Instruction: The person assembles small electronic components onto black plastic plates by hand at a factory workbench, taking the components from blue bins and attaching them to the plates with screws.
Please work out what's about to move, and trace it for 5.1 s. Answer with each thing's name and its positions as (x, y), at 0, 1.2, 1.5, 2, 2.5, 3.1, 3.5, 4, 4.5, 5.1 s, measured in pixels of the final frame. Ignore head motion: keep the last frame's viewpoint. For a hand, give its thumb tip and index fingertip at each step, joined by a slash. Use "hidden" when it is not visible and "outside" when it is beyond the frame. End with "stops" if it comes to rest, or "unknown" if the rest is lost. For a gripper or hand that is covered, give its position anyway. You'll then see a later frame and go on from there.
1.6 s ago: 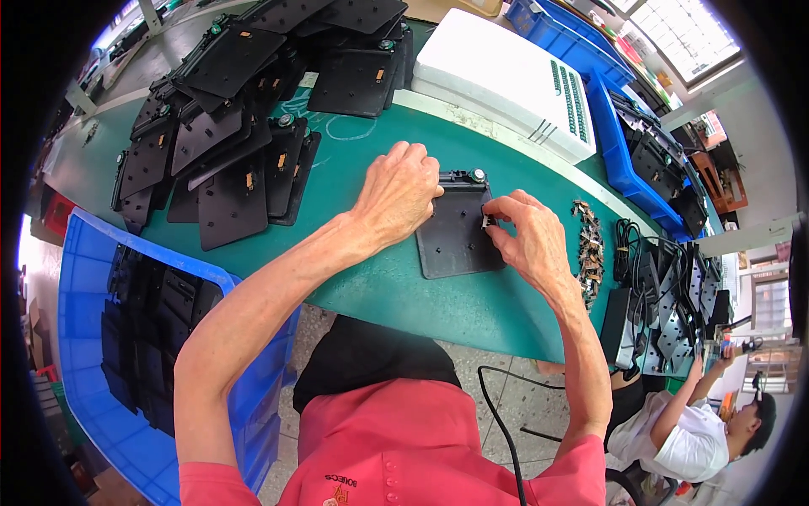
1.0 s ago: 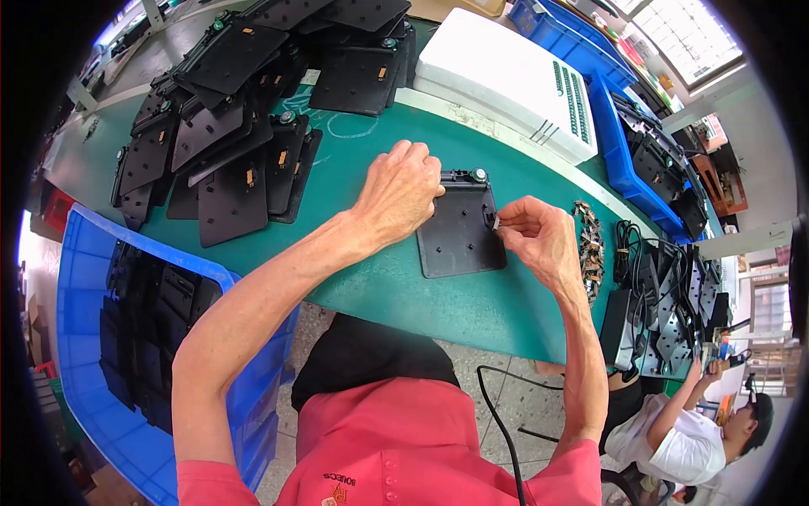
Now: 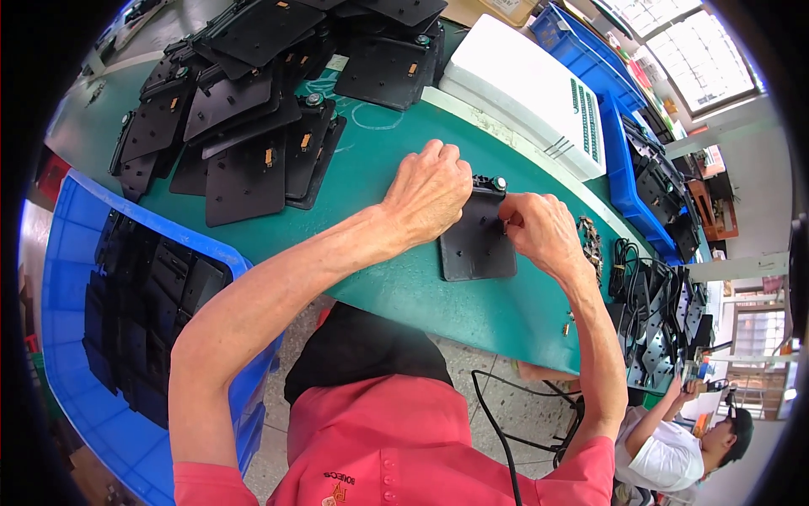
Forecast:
black plastic plate: (478, 233) (480, 224) (474, 211) (541, 243) (672, 316) (698, 305) (689, 299) (690, 300) hidden hidden
small copper and silver switch: (507, 225) (511, 217) (503, 206) (570, 236) (687, 327) (705, 317) (698, 308) (697, 308) hidden hidden
left hand: (445, 191)/(446, 184) (449, 169)/(442, 162) (418, 148)/(423, 144) (409, 156)/(420, 146) (401, 173)/(413, 156) (392, 175)/(406, 159) (393, 176)/(408, 160) (393, 176)/(407, 162) (417, 179)/(431, 163) (189, 212)/(183, 177)
right hand: (518, 225)/(511, 217) (520, 252)/(516, 233) (516, 244)/(510, 224) (579, 280)/(569, 254) (682, 352)/(684, 342) (700, 332)/(702, 327) (691, 322)/(693, 317) (689, 324)/(692, 322) (701, 314)/(708, 303) (472, 233)/(466, 223)

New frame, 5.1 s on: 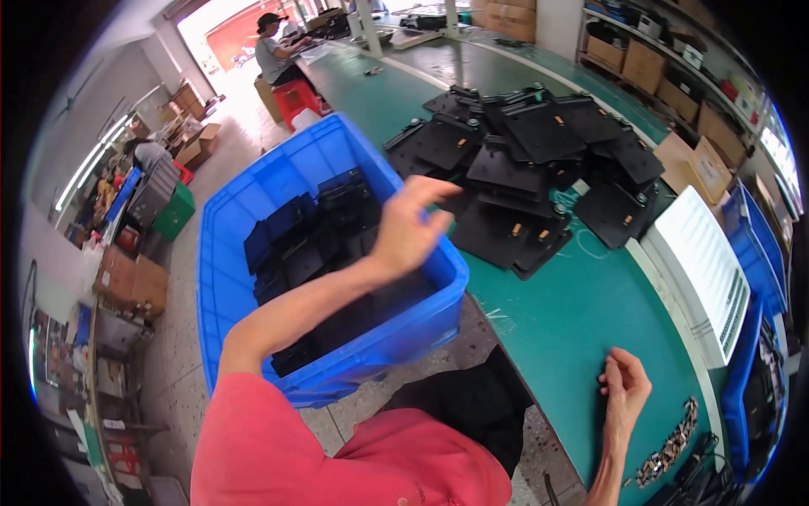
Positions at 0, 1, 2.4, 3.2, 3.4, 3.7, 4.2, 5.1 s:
black plastic plate: hidden hidden (589, 337) (607, 372) (599, 371) (600, 372) (609, 366) hidden
left hand: (440, 222)/(451, 197) (364, 275)/(358, 272) (548, 325)/(571, 311) (560, 387)/(587, 377) (547, 391)/(569, 385) (557, 406)/(588, 398) (577, 411)/(608, 397) unknown
right hand: (609, 364)/(608, 354) (612, 376)/(613, 363) (624, 372)/(630, 347) (638, 376)/(648, 352) (642, 376)/(647, 357) (639, 375)/(642, 365) (695, 349)/(698, 338) (721, 302)/(722, 294)

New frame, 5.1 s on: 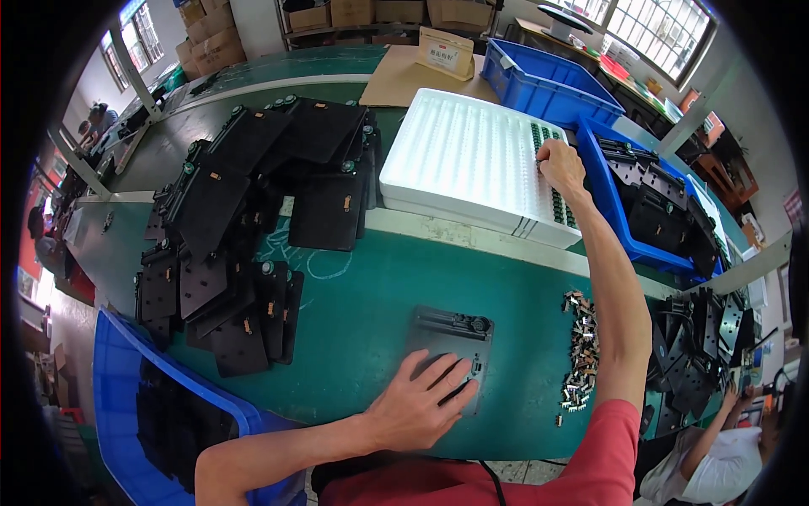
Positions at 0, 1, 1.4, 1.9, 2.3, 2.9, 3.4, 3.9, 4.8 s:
small round green and silver component: hidden (524, 152) (475, 305) (482, 318) (480, 315) (474, 319) stops
right hand: (543, 166)/(539, 158) (529, 154)/(528, 147) (483, 296)/(475, 278) (481, 318)/(481, 298) (474, 318)/(487, 301) (471, 320)/(486, 305) (486, 318)/(484, 304) stops

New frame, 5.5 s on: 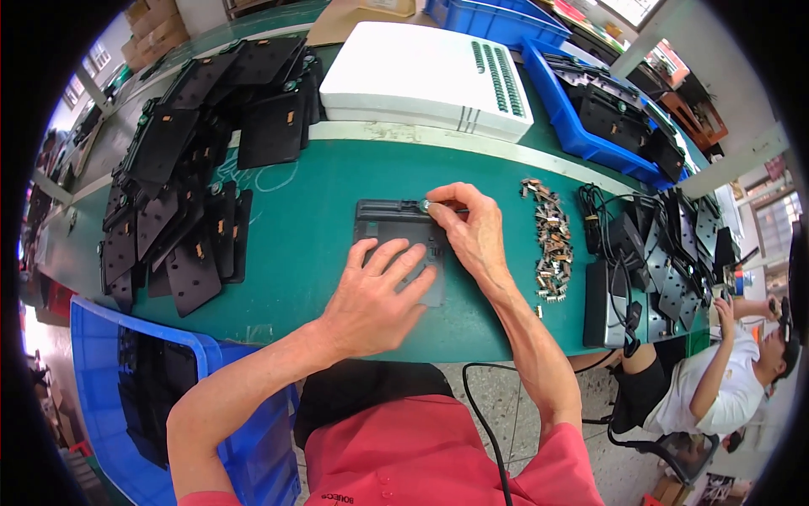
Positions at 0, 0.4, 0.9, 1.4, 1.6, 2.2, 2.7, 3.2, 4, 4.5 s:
black plastic plate: (398, 250) (401, 247) (404, 246) (407, 248) (406, 248) (406, 249) (406, 247) (411, 249) (416, 227) (414, 223)
left hand: (413, 308)/(429, 273) (416, 306)/(431, 273) (421, 307)/(434, 272) (423, 308)/(432, 272) (423, 308)/(432, 272) (422, 309)/(433, 274) (422, 307)/(432, 272) (429, 307)/(436, 276) (452, 292)/(438, 275) (453, 290)/(435, 277)
right hand: (434, 209)/(434, 200) (530, 185)/(528, 174) (520, 195)/(522, 191) (450, 231)/(442, 234) (450, 235)/(441, 234) (454, 242)/(445, 231) (455, 255)/(446, 230) (452, 254)/(439, 231) (441, 244)/(436, 234) (441, 242)/(438, 229)

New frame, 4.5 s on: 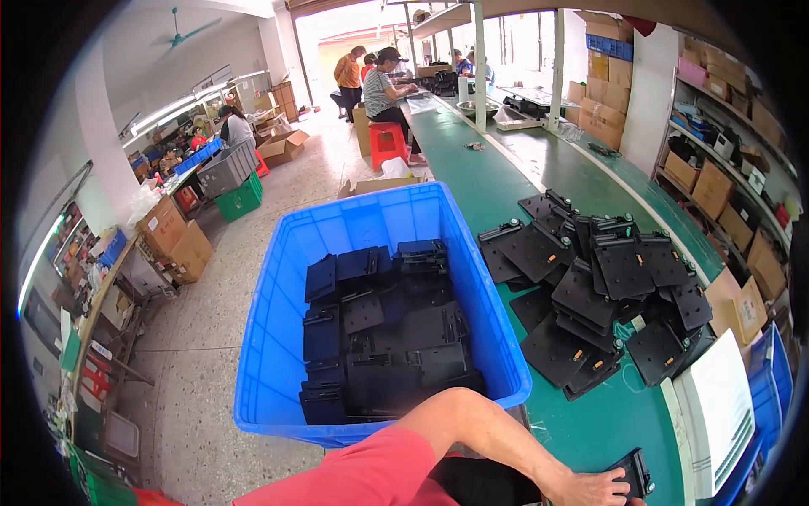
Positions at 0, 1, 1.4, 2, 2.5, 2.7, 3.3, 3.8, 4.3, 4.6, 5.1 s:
black plastic plate: (626, 481) (620, 481) (611, 488) (611, 489) (610, 489) (609, 488) (625, 476) (631, 478) (645, 482) outside hidden
small round green and silver component: (650, 487) (650, 487) (650, 487) (650, 487) (650, 487) (650, 487) (663, 460) (669, 459) (679, 470) outside hidden
small copper and silver switch: hidden hidden outside (620, 505) (621, 505) (620, 505) (640, 488) (649, 486) (660, 493) outside hidden
left hand: outside outside outside (625, 460)/(647, 446) (623, 460)/(640, 453) (623, 457)/(637, 454) (633, 440)/(641, 433) (648, 428)/(655, 418) (634, 416)/(641, 410) (628, 417)/(637, 408) (624, 420)/(635, 411)
right hand: (625, 505)/(632, 498) outside/(630, 504) outside outside outside outside outside/(646, 499) outside/(649, 496) outside/(659, 503) outside unknown

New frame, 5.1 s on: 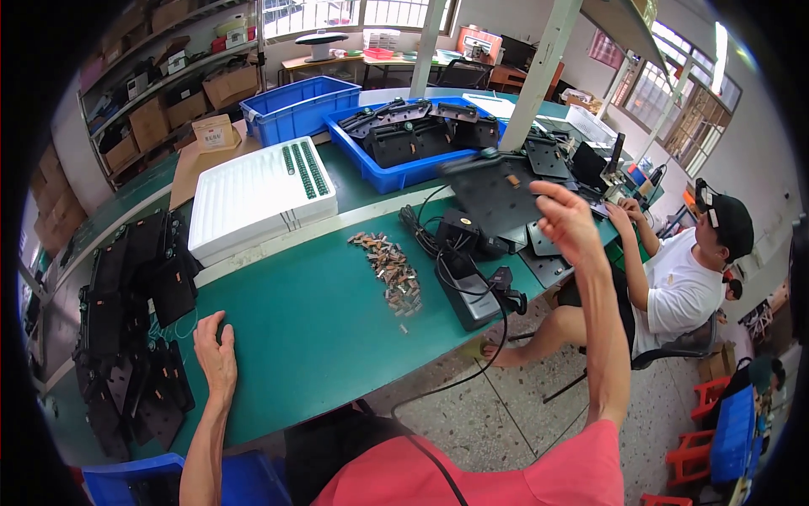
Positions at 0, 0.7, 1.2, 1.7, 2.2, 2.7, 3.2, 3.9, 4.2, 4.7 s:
black plastic plate: hidden hidden hidden hidden hidden hidden hidden outside outside (240, 370)
small round green and silver component: (488, 153) (509, 161) (501, 166) (489, 175) (489, 173) hidden hidden hidden hidden hidden
right hand: (541, 200)/(536, 187) (538, 193)/(536, 186) (538, 199)/(535, 194) (535, 202)/(533, 197) (545, 189)/(552, 187) (281, 341)/(274, 334) (270, 347)/(268, 346) (274, 352)/(271, 351) (275, 354)/(269, 351) (267, 348)/(252, 320)

